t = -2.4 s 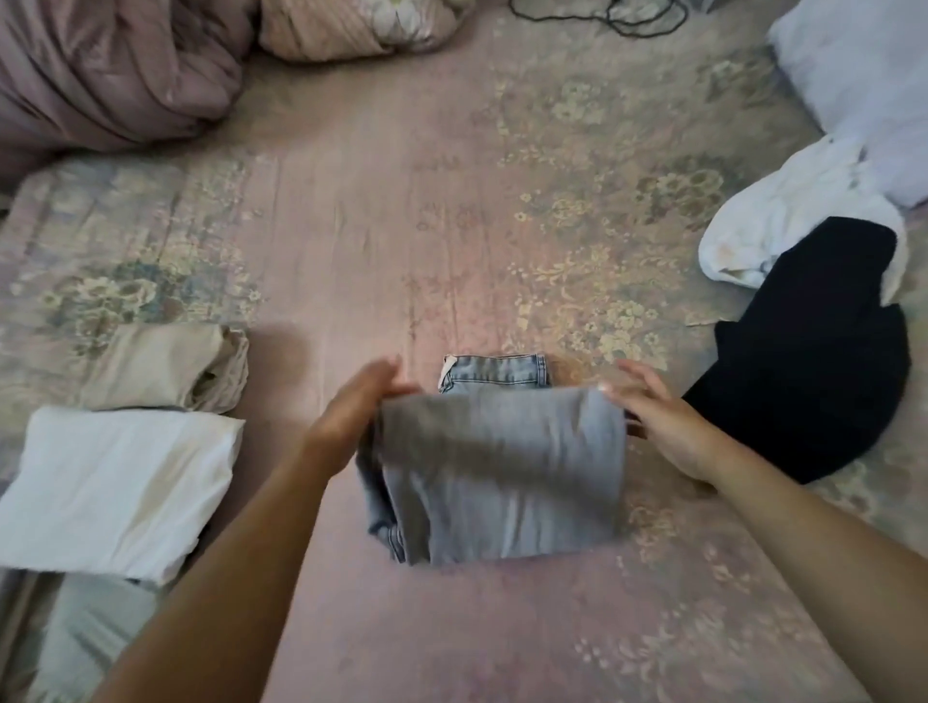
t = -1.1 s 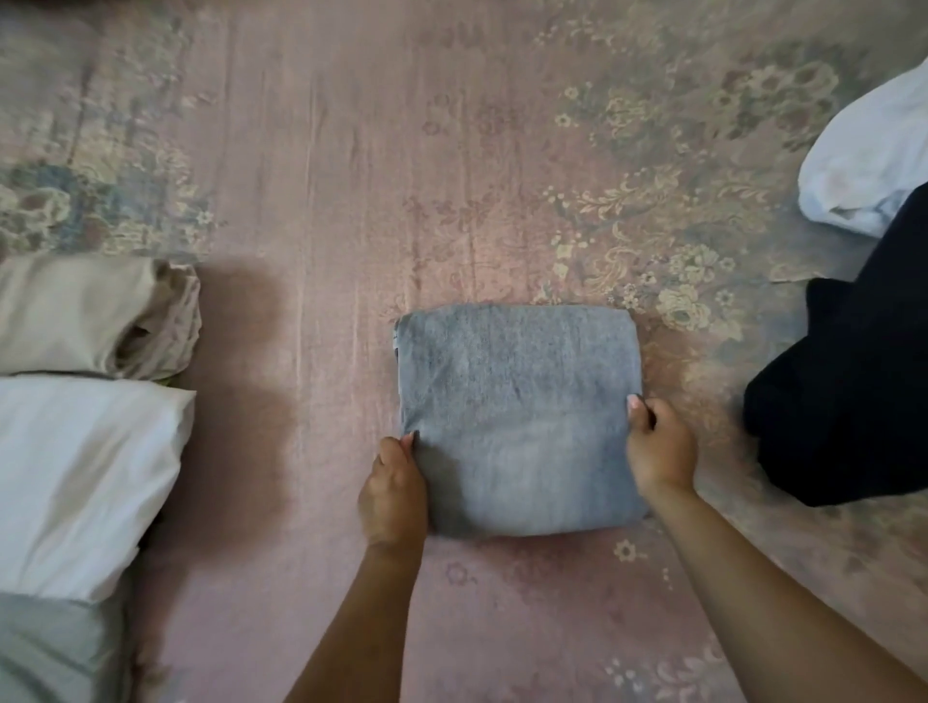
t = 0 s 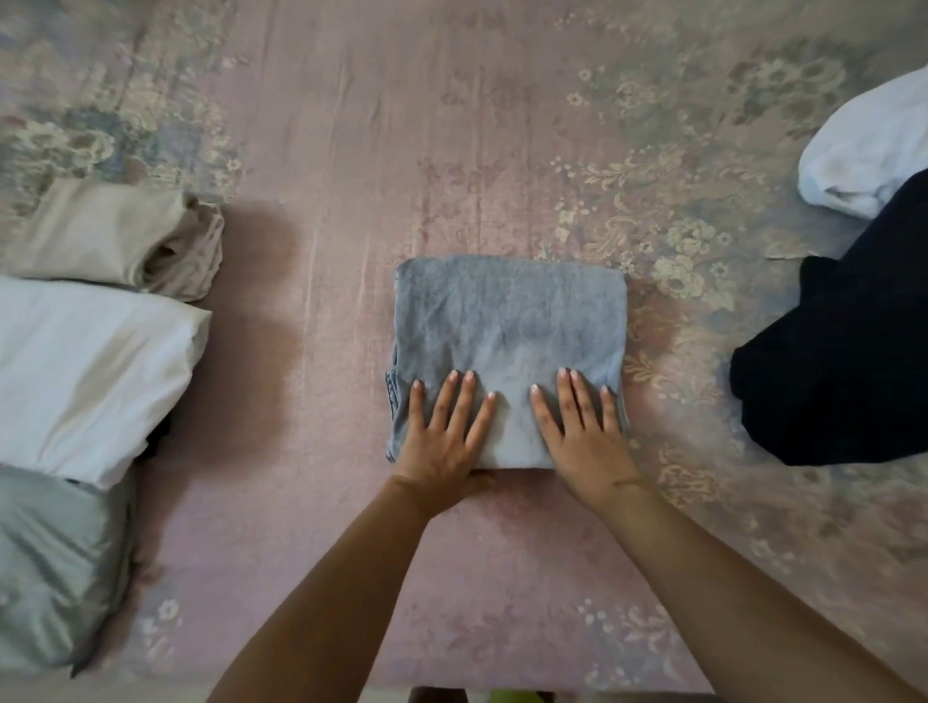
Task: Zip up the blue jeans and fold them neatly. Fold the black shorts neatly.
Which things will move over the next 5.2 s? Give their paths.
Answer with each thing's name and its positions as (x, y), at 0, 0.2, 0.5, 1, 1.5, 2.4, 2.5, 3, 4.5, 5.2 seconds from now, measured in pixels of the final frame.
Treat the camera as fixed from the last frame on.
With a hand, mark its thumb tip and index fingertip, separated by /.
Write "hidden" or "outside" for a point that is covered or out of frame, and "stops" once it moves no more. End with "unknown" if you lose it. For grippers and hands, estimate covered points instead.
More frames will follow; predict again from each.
blue jeans: (509, 361) (508, 345) (514, 354) outside outside outside outside outside hidden hidden
black drawstring shorts: (853, 348) (853, 348) (853, 348) (853, 348) (853, 348) (853, 348) (853, 348) (853, 348) (853, 348) (796, 325)
left hand: (478, 462)/(475, 396) (457, 419)/(476, 397) (427, 392)/(456, 363) outside outside outside outside outside (614, 362)/(578, 316) (555, 341)/(537, 307)
right hand: (566, 436)/(549, 399) (570, 407)/(554, 385) (587, 372)/(566, 350) outside/(294, 601) outside outside outside outside (793, 426)/(813, 348) (671, 406)/(657, 373)

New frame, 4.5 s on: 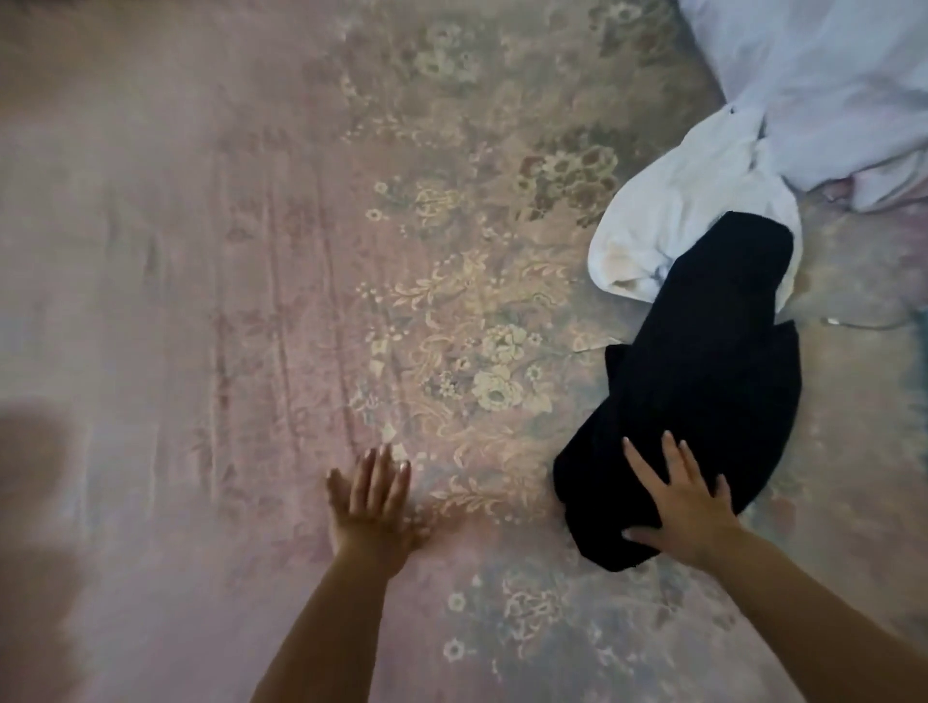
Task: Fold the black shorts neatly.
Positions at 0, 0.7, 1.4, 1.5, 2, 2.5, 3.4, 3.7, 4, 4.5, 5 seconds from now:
black drawstring shorts: (693, 384) (590, 446) (477, 486) (472, 489) (355, 481) (359, 467) hidden hidden hidden hidden hidden
left hand: (439, 508)/(407, 451) (378, 497)/(361, 455) (313, 619)/(336, 574) (309, 610)/(322, 567) (147, 581)/(171, 567) (194, 558)/(144, 536) unknown
right hand: (617, 524)/(624, 438) (497, 546)/(484, 506) (474, 594)/(444, 562) (474, 577)/(451, 553) (331, 562)/(335, 479) (370, 507)/(379, 483) unknown

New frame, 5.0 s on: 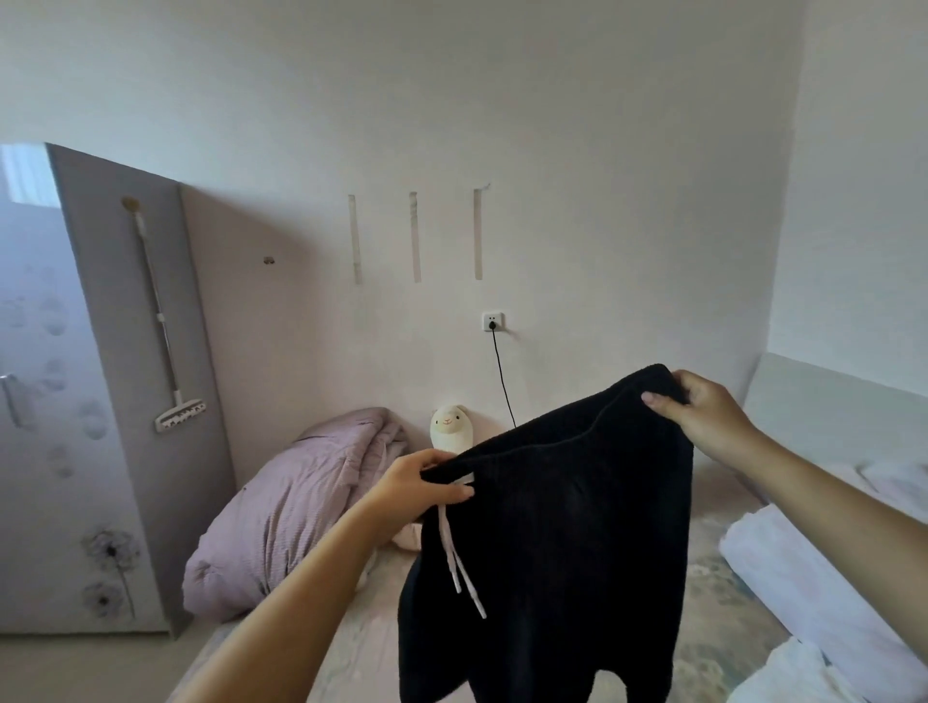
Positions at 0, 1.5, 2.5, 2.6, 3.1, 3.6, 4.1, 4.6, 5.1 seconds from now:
black drawstring shorts: (566, 551) (546, 612) (562, 561) (566, 555) (563, 528) (530, 536) (530, 575) (552, 563) (533, 563)
left hand: (464, 485)/(465, 469) (413, 437)/(437, 446) (402, 409)/(405, 391) (440, 485)/(409, 402) (414, 398)/(393, 368) (419, 392)/(389, 358) (479, 411)/(470, 414) (487, 399)/(525, 414) (488, 430)/(487, 411)
right hand: (637, 394)/(639, 397) (643, 527)/(632, 537) (630, 409)/(613, 403) (633, 386)/(620, 388) (643, 368)/(639, 355) (650, 360)/(633, 368) (569, 404)/(560, 407) (522, 419)/(526, 411) (561, 390)/(550, 382)

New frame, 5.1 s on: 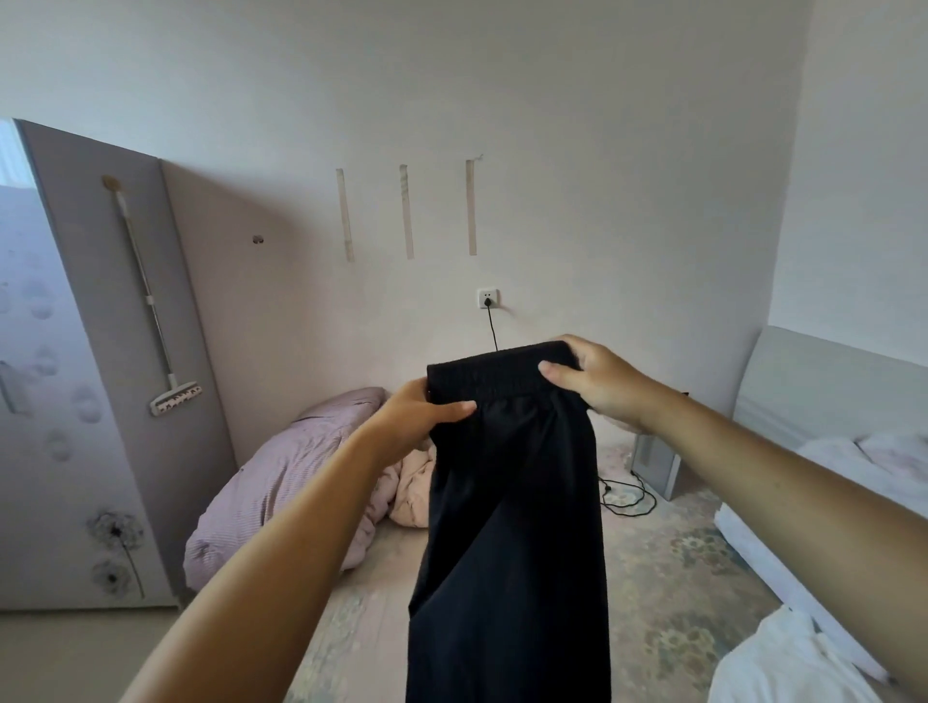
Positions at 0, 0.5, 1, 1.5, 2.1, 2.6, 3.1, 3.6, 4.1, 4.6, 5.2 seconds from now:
black drawstring shorts: (510, 544) (501, 569) (507, 611) (488, 542) outside outside outside outside outside outside outside
left hand: (466, 409)/(466, 389) (467, 448)/(464, 431) (480, 512)/(476, 491) (453, 538)/(455, 528) outside outside outside outside outside outside outside
right hand: (540, 366)/(530, 359) (558, 431)/(561, 424) (551, 502)/(554, 488) (528, 549)/(523, 531) outside outside outside outside outside outside outside

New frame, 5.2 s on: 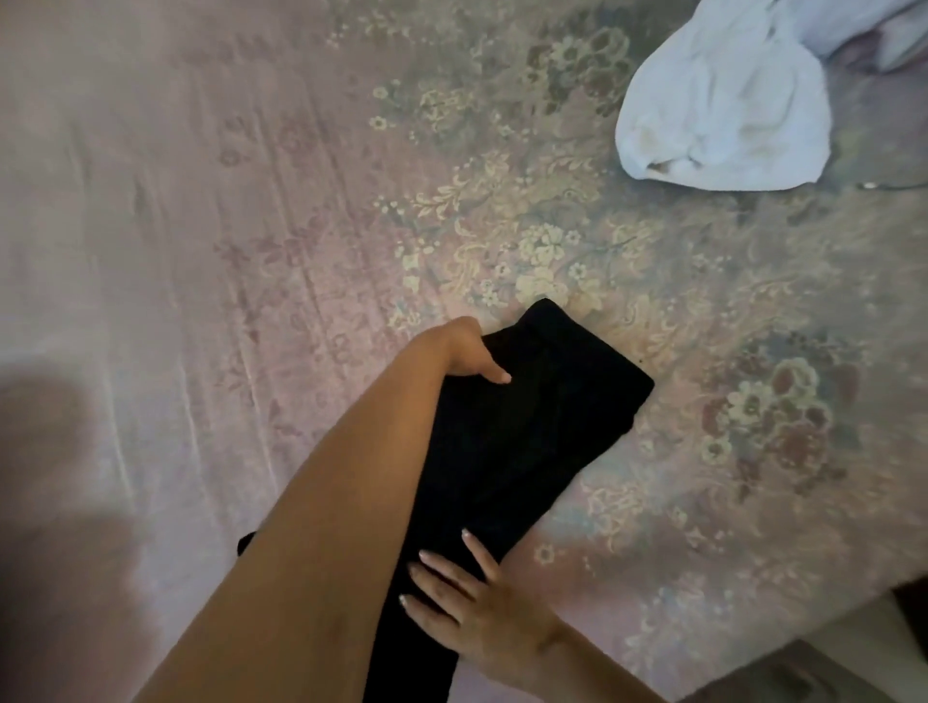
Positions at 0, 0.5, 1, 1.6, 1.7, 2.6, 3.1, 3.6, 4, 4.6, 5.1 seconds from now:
black drawstring shorts: (486, 471) (379, 425) (371, 353) (384, 380) (385, 377) (390, 381) (395, 381) (396, 377) (394, 369) outside hidden
left hand: (502, 377)/(477, 361) (281, 477)/(317, 420) (300, 449)/(289, 448) (381, 522)/(359, 468) (347, 521)/(337, 455) (275, 388)/(296, 413) (297, 378)/(263, 373) (416, 469)/(366, 366) (343, 429)/(364, 352) outside unknown
right hand: (449, 618)/(411, 596) (490, 489)/(456, 494) (475, 378)/(462, 401) (476, 482)/(462, 415) (496, 469)/(464, 407) (474, 317)/(471, 349) (455, 311)/(472, 312) (430, 479)/(420, 367) (457, 375)/(414, 345) outside outside

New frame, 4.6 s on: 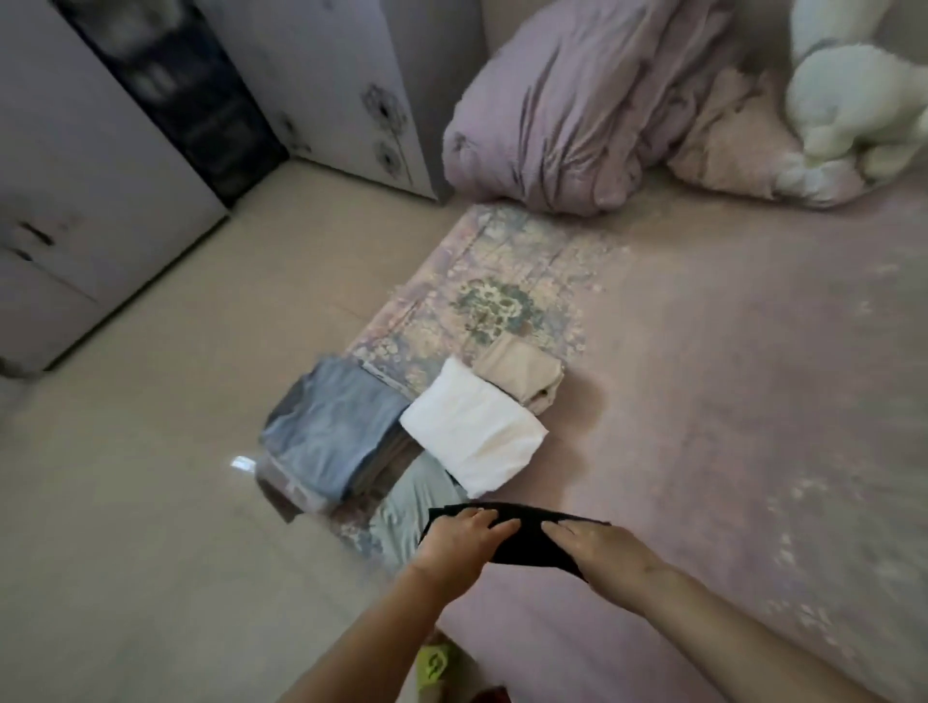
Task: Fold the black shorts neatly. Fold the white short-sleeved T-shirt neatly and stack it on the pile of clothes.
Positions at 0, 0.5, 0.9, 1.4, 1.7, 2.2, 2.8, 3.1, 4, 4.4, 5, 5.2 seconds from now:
black drawstring shorts: (519, 535) (308, 394) (307, 406) (306, 394) (316, 400) (314, 408) (314, 408) hidden hidden hidden hidden hidden
left hand: (471, 537)/(515, 509) (265, 419)/(294, 389) (318, 446)/(326, 426) (310, 461)/(325, 420) (323, 439)/(324, 415) (334, 435)/(326, 408) (473, 465)/(485, 455) (787, 572)/(768, 557) outside outside (912, 593)/(924, 569) (809, 604)/(822, 582)
right hand: (587, 553)/(546, 518) (344, 404)/(332, 380) (348, 394)/(328, 395) (344, 383)/(319, 383) (355, 415)/(335, 392) (344, 410)/(337, 384) (571, 486)/(566, 480) (906, 641)/(900, 638) outside outside outside (828, 678)/(841, 647)

